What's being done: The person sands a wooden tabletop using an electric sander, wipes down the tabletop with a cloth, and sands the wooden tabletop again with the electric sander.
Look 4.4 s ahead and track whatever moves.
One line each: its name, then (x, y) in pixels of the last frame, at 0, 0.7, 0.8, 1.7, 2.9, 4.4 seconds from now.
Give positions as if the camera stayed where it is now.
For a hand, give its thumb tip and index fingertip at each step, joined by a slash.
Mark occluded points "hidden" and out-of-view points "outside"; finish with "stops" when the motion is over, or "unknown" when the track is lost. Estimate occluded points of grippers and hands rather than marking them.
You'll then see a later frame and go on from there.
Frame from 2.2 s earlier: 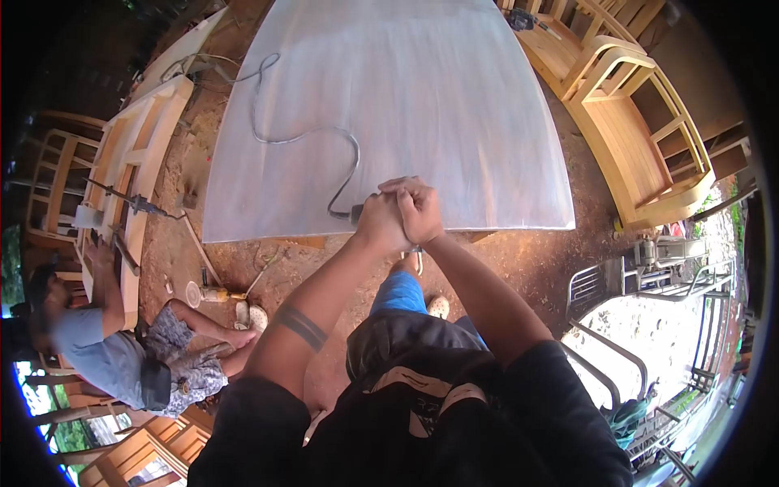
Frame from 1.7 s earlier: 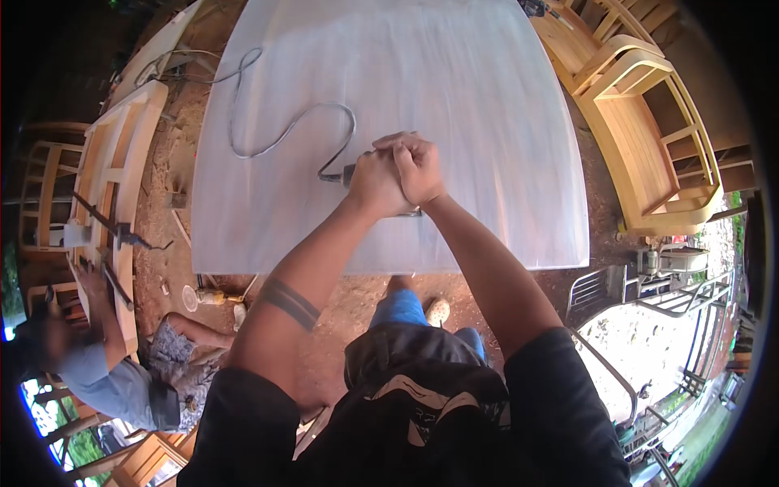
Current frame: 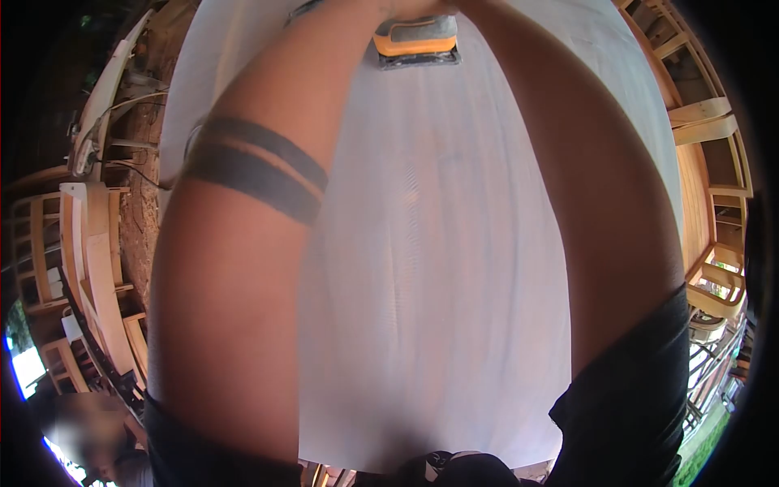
orange and grey electric sander: hidden (431, 299) (434, 361) outside (318, 105) (285, 382)

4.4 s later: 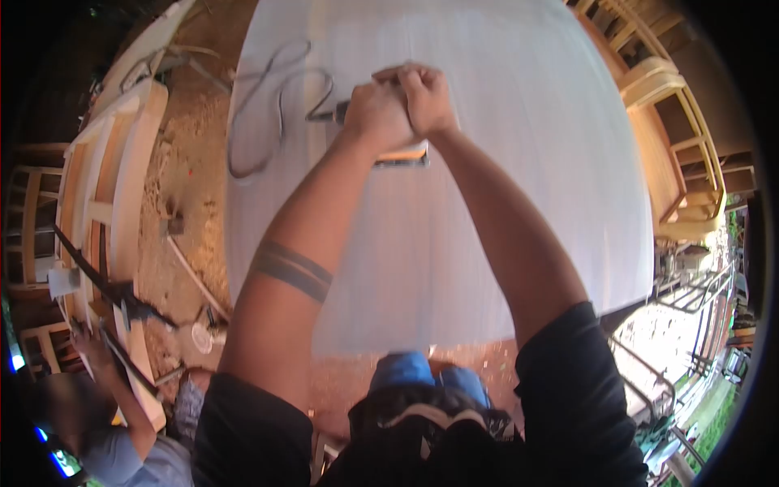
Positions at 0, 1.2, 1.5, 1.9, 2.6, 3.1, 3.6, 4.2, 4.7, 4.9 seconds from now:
orange and grey electric sander: (394, 133) (376, 327) (352, 159) (342, 35) (328, 27) (293, 173) (305, 370) (274, 258) (258, 61) (254, 45)
left hand: (412, 118)/(405, 101) (415, 316)/(408, 296) (389, 155)/(387, 126) (358, 33)/(354, 25) (343, 18)/(338, 11) (320, 157)/(309, 135) (338, 359)/(328, 341) (307, 251)/(301, 226) (272, 51)/(268, 45) (266, 33)/(260, 27)
right hand: (403, 73)/(380, 76) (390, 294)/(370, 292) (364, 114)/(346, 119) (344, 0)/(331, 7) outside (288, 118)/(273, 128) (304, 347)/(292, 345) (274, 219)/(263, 221) (255, 24)/(247, 31) (250, 8)/(243, 15)

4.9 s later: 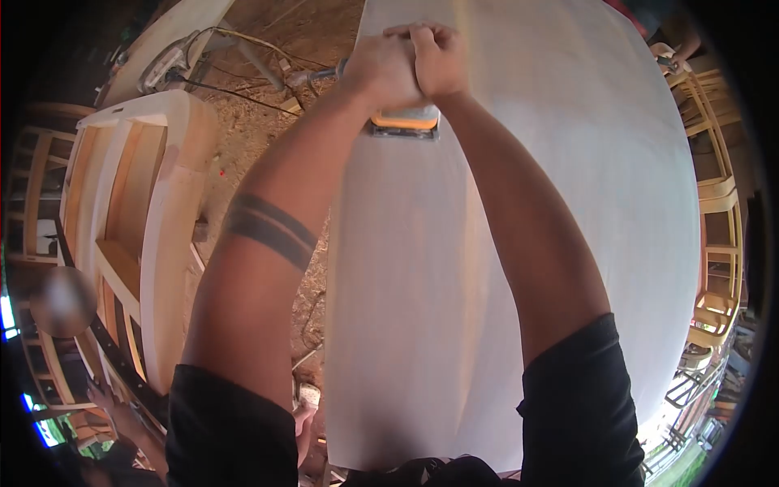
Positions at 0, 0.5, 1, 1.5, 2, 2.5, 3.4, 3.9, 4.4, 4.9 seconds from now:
orange and grey electric sander: (402, 102) (346, 118) (341, 362) (337, 480) outside outside outside outside outside outside
left hand: (427, 90)/(412, 67) (370, 105)/(354, 81) (361, 346)/(348, 318) (353, 467)/(342, 447) outside outside outside outside outside outside
right hand: (414, 30)/(391, 32) (346, 44)/(327, 51) (328, 334)/(306, 324) (339, 486)/(325, 479) outside (526, 484)/(555, 475) (445, 485)/(455, 477) (456, 483)/(464, 476) (465, 473)/(465, 471) (475, 461)/(473, 459)

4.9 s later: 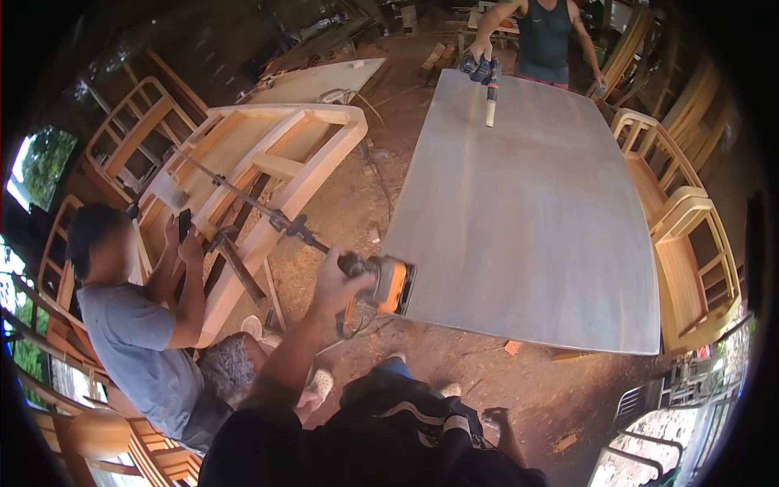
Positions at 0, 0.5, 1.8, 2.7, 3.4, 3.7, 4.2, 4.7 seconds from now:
orange and grey electric sander: (380, 281) (389, 198) (618, 298) (699, 275) (691, 300) (678, 285) (674, 253) (684, 272)
teal cloth: outside outside outside hidden (699, 247) (674, 210) (688, 286) (686, 283)
left hand: (370, 276)/(354, 254) (382, 194)/(370, 178) (618, 294)/(623, 267) (699, 277)/(698, 257) (691, 305)/(689, 289) (679, 291)/(676, 280) (677, 261)/(674, 249) (689, 278)/(687, 274)

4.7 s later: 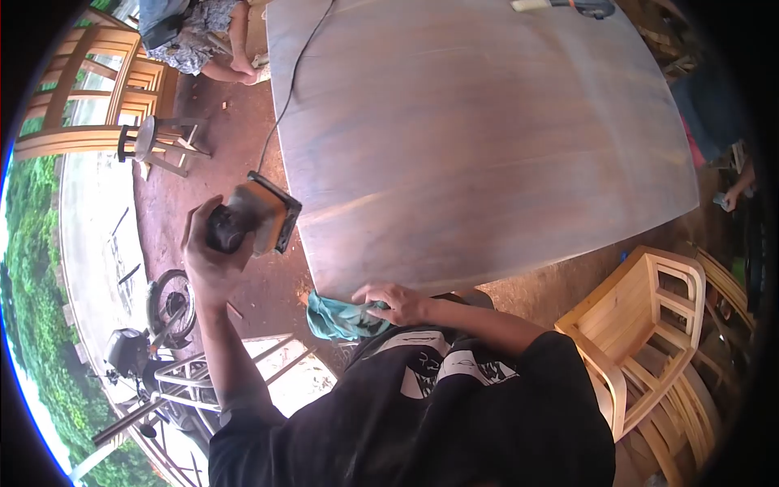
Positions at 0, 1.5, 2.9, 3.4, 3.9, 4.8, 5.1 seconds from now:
orange and grey electric sander: (253, 217) (346, 182) (359, 194) (238, 212) (189, 223) (250, 202) (211, 220)
teal cloth: (346, 317) (533, 225) (654, 197) (476, 190) (309, 208) (493, 238) (415, 263)
left hand: (245, 231)/(222, 198) (374, 188)/(335, 137) (394, 194)/(349, 147) (252, 219)/(211, 186) (190, 236)/(164, 204) (252, 215)/(230, 174) (202, 233)/(182, 204)
right hand: (368, 310)/(362, 305) (501, 235)/(505, 211) (646, 184)/(658, 184) (446, 196)/(450, 171) (290, 252)/(283, 228) (476, 264)/(488, 247) (424, 286)/(436, 268)

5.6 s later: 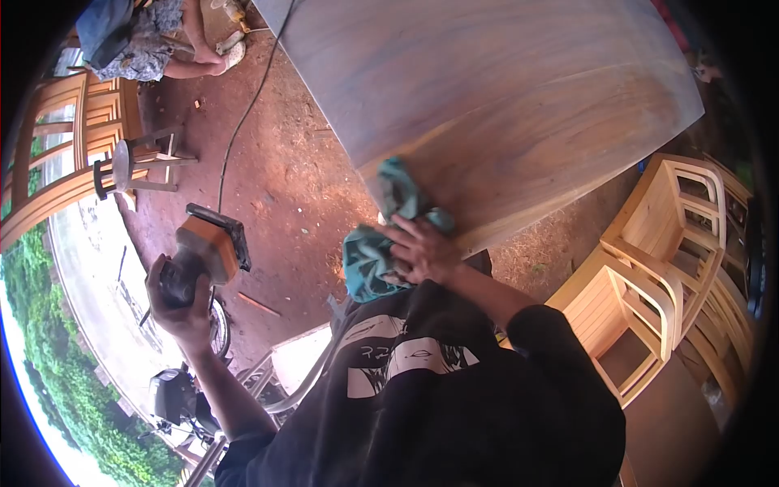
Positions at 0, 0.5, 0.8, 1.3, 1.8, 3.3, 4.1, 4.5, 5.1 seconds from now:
orange and grey electric sander: (202, 253) (215, 262) (236, 224) (600, 149) (609, 147) stops
teal cloth: (387, 234) (439, 230) (374, 134) (420, 204) (429, 182) (446, 159) outside outside (432, 262)
left hand: (197, 277)/(164, 255) (211, 285)/(177, 264) (232, 260)/(189, 223) (624, 164)/(641, 141) (585, 161)/(610, 131) (447, 226)/(468, 200) outside (286, 3)/outside (444, 231)/(461, 244)
right hand: (400, 270)/(403, 248) (443, 259)/(449, 239) (353, 179)/(366, 157) (409, 235)/(404, 217) (415, 191)/(422, 169) (542, 249)/(556, 255) (444, 248)/(467, 264) (436, 253)/(457, 272) (417, 397)/(425, 401)

